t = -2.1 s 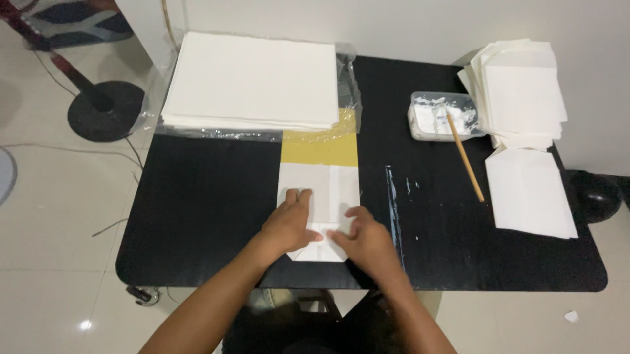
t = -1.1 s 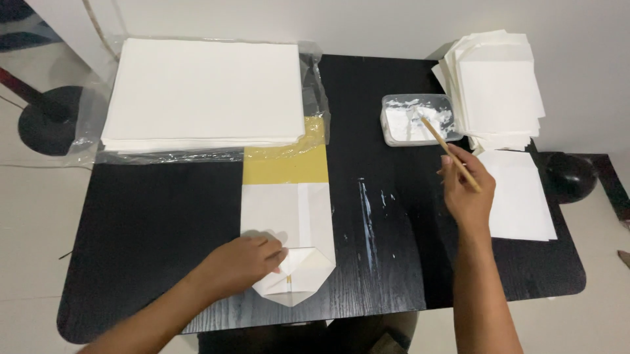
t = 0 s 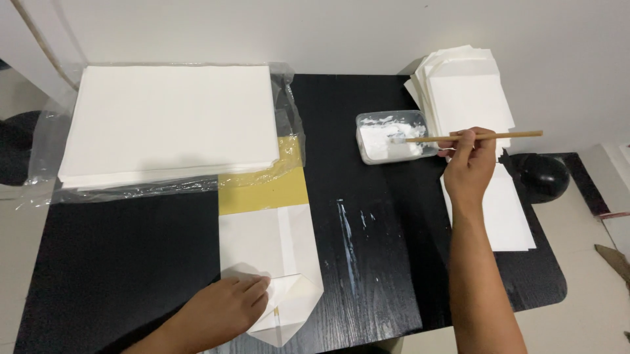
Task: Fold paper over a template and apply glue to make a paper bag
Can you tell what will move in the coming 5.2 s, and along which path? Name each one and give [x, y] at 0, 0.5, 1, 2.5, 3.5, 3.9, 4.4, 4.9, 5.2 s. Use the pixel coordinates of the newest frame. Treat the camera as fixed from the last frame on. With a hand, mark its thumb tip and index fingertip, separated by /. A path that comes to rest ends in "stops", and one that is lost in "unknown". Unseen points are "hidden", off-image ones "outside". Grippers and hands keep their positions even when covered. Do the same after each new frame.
wooden glue brush: [467, 137] [470, 137] [437, 190] [346, 237] [351, 262] [363, 273] [362, 273] [352, 321] [328, 317]
left hand: [249, 306]/[263, 295] [256, 296]/[258, 296] [253, 261]/[254, 243] [248, 262]/[252, 243] [252, 256]/[258, 253] [251, 256]/[255, 256] [250, 255]/[253, 257] [246, 269]/[255, 234] [249, 275]/[253, 231]
right hand: [471, 131]/[464, 134] [474, 133]/[467, 132] [461, 178]/[455, 183] [337, 236]/[330, 234] [340, 260]/[342, 254] [351, 270]/[353, 265] [350, 270]/[352, 266] [330, 306]/[331, 309] [308, 310]/[314, 312]

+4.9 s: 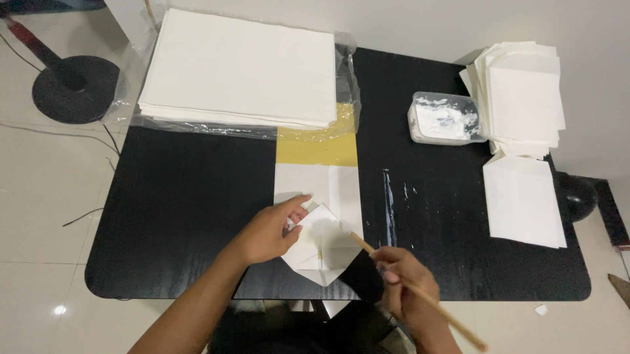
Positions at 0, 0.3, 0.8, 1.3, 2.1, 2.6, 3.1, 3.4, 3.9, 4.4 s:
wooden glue brush: [408, 285] [385, 279] [374, 273] [392, 252] [406, 247] [403, 244] [407, 238] [422, 241] [409, 230] [412, 241]
left hand: [299, 228]/[310, 197] [302, 233]/[311, 194] [301, 243]/[300, 184] [304, 250]/[295, 182] [306, 252]/[287, 183] [306, 252]/[290, 184] [306, 252]/[290, 184] [308, 252]/[291, 185] [308, 252]/[295, 187] [308, 254]/[298, 188]
right hand: [388, 269]/[383, 274] [366, 269]/[366, 274] [358, 266]/[347, 271] [375, 248]/[382, 245] [391, 244]/[395, 241] [386, 239]/[390, 239] [390, 233]/[394, 233] [403, 237]/[404, 234] [385, 220]/[370, 234] [403, 230]/[406, 235]

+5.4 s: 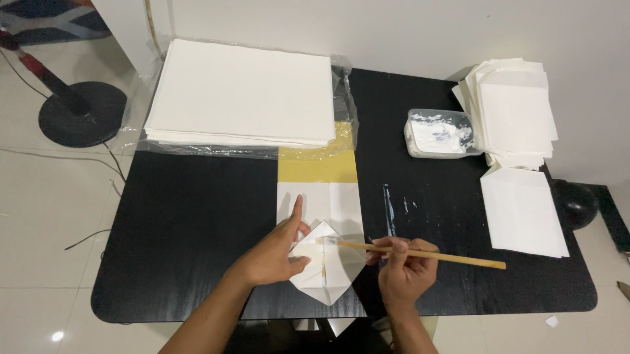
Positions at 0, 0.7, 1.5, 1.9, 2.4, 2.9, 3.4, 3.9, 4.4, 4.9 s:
wooden glue brush: [411, 253] [434, 253] [405, 268] [411, 264] [413, 268] [394, 267] [395, 270] [413, 274] [437, 273] [407, 268]
right hand: [400, 243]/[405, 249] [429, 241]/[434, 245] [375, 248]/[365, 241] [375, 245]/[370, 242] [377, 248]/[374, 247] [363, 243]/[363, 243] [359, 250]/[357, 248] [373, 251]/[369, 248] [397, 251]/[391, 251] [367, 247]/[366, 249]

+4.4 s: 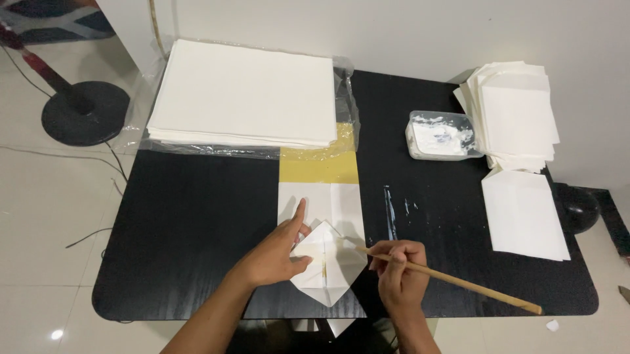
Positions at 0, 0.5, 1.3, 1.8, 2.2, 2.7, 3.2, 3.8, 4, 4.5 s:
white folded paper bag: [322, 240] [322, 239] [322, 239] [323, 239] [321, 239] [317, 239] [313, 232] [312, 232] [310, 238] [308, 237]
wooden glue brush: [439, 275] [409, 270] [444, 264] [485, 166] [470, 170] [464, 166] stops
left hand: [313, 262]/[301, 199] [312, 261]/[301, 198] [311, 260]/[301, 198] [304, 260]/[301, 202] [307, 257]/[303, 200] [304, 257]/[300, 201] [293, 255]/[318, 231] [303, 292]/[313, 252] [300, 299]/[309, 262] [299, 287]/[305, 275]
right hand: [399, 253]/[392, 253] [369, 249]/[368, 251] [401, 245]/[395, 241] [468, 146]/[470, 148] [452, 155]/[463, 148] [367, 248]/[371, 226] [334, 257]/[318, 246] [325, 284]/[317, 250] [317, 316]/[313, 276] [318, 282]/[323, 263]

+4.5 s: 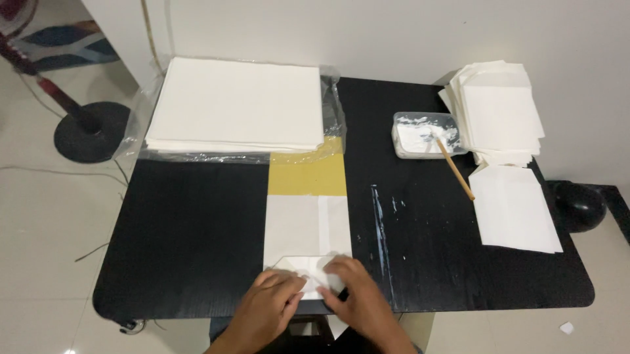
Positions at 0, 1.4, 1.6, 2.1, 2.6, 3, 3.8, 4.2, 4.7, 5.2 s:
white folded paper bag: [308, 246] [297, 254] [301, 257] [315, 237] [312, 240] stops
wooden glue brush: [454, 166] [497, 129] [498, 154] [426, 250] [384, 263] [381, 263] [374, 263] [388, 266] [393, 264] [377, 260]
left hand: [300, 296]/[306, 284] [297, 310]/[285, 319] [291, 319]/[291, 325] [321, 301]/[319, 244] [314, 307]/[314, 254] [311, 306]/[311, 257] [311, 307]/[306, 252] stops
right hand: [319, 290]/[323, 271] [476, 127]/[464, 134] [494, 146]/[474, 156] [423, 237]/[406, 241] [386, 258]/[377, 260] [381, 267]/[373, 274] [373, 263]/[367, 272] [385, 266]/[379, 276] [387, 263]/[382, 277] [370, 262]/[363, 273]

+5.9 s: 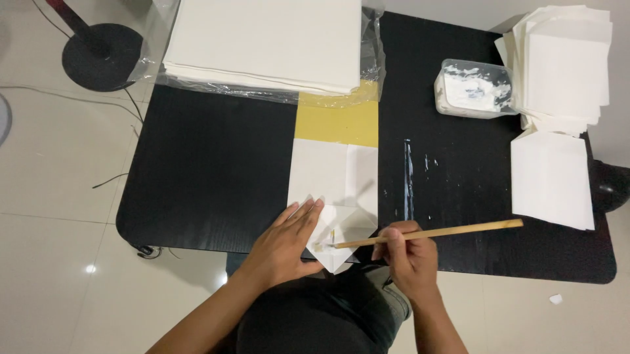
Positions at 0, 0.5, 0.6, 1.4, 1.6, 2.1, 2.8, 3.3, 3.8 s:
wooden glue brush: [421, 235] [440, 239] [450, 239] [414, 214] [425, 212] [411, 212] [415, 214] [406, 212] [407, 209]
right hand: [393, 231]/[383, 238] [408, 235]/[399, 251] [420, 233]/[409, 247] [385, 217]/[379, 230] [401, 208]/[388, 225] [387, 210]/[377, 228] [391, 212]/[380, 228] [381, 211]/[374, 226] [385, 209]/[377, 225]

